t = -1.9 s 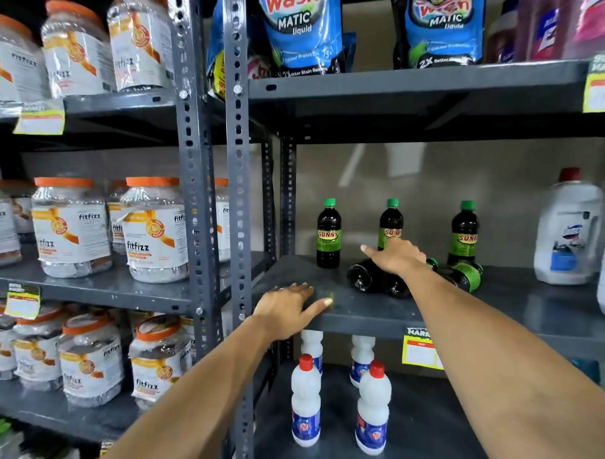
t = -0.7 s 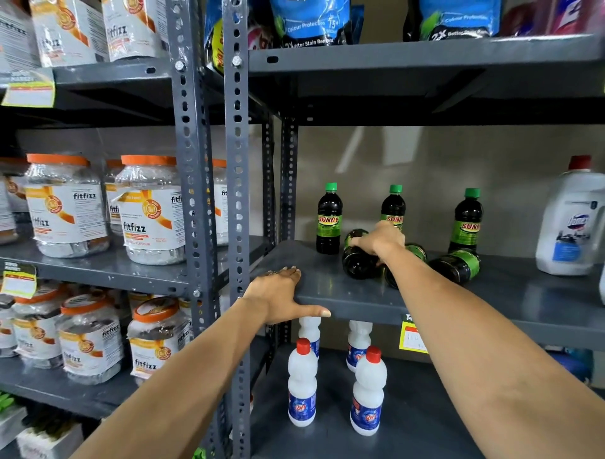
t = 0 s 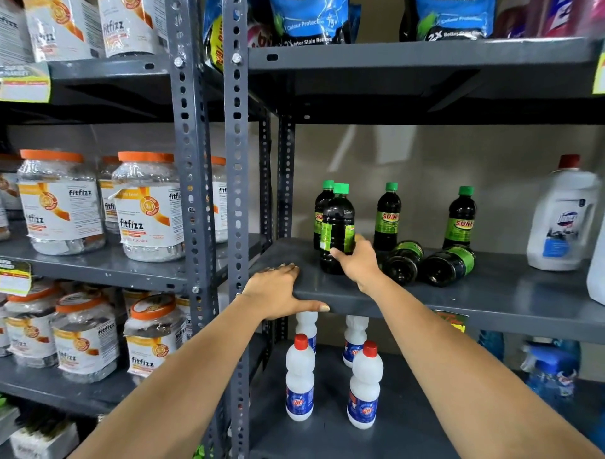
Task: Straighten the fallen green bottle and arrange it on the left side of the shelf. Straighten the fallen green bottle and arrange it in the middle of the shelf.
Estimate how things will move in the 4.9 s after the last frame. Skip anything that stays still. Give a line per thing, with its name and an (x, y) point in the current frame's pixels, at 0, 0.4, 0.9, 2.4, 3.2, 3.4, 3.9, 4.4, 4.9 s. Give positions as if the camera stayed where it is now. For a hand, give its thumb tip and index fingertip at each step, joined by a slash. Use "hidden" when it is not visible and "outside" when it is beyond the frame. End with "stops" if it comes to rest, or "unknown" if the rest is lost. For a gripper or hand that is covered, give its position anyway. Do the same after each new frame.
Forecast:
dark Sunny bottle with green cap: (337, 232) (337, 232) (337, 231) (326, 230) stops
dark Sunny bottle with green cap: (404, 262) (404, 262) (404, 262) (404, 262) (404, 262) (404, 262) (405, 266) (400, 251) (409, 236)
left hand: (326, 306)/(297, 267) (326, 305)/(296, 265) (326, 305)/(295, 265) (327, 306)/(295, 266) (328, 306)/(299, 269) (334, 306)/(314, 273) (363, 310)/(342, 276) stops
right hand: (331, 250)/(342, 241) (338, 261)/(349, 239) (330, 261)/(343, 237) (322, 262)/(336, 244) (330, 255)/(343, 239) (369, 240)/(367, 237) (383, 252)/(403, 258) (393, 246)/(395, 255) (399, 269)/(412, 248)

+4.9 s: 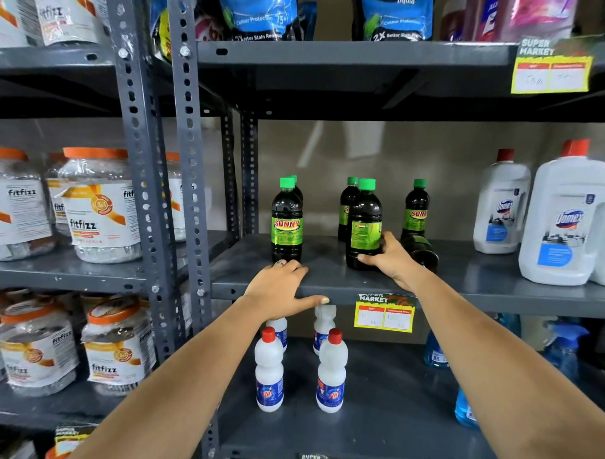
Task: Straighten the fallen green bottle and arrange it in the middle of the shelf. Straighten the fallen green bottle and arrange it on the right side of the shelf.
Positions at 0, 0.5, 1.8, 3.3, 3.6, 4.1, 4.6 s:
dark Sunny bottle with green cap: (421, 253) (421, 253) (421, 253) (448, 228) (447, 228) (441, 228) (438, 228)
left hand: (324, 296)/(305, 265) (324, 296)/(304, 264) (326, 290)/(305, 267) (425, 296)/(387, 271) (426, 296)/(388, 266) stops
right hand: (357, 259)/(369, 238) (357, 259)/(371, 238) (350, 256)/(372, 234) (429, 253)/(443, 232) (427, 254)/(439, 235) stops

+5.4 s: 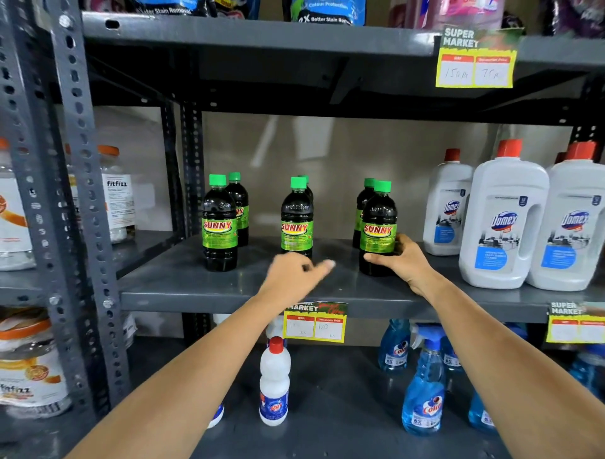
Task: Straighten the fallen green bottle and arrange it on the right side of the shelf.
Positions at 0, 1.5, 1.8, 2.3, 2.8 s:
left hand: (335, 264)/(313, 282) (322, 271)/(299, 248) (265, 272)/(245, 262) (238, 257)/(215, 244) (237, 259)/(219, 245)
right hand: (365, 258)/(381, 238) (369, 257)/(395, 233) (357, 243)/(372, 230) (304, 275)/(310, 275) (305, 275)/(308, 274)

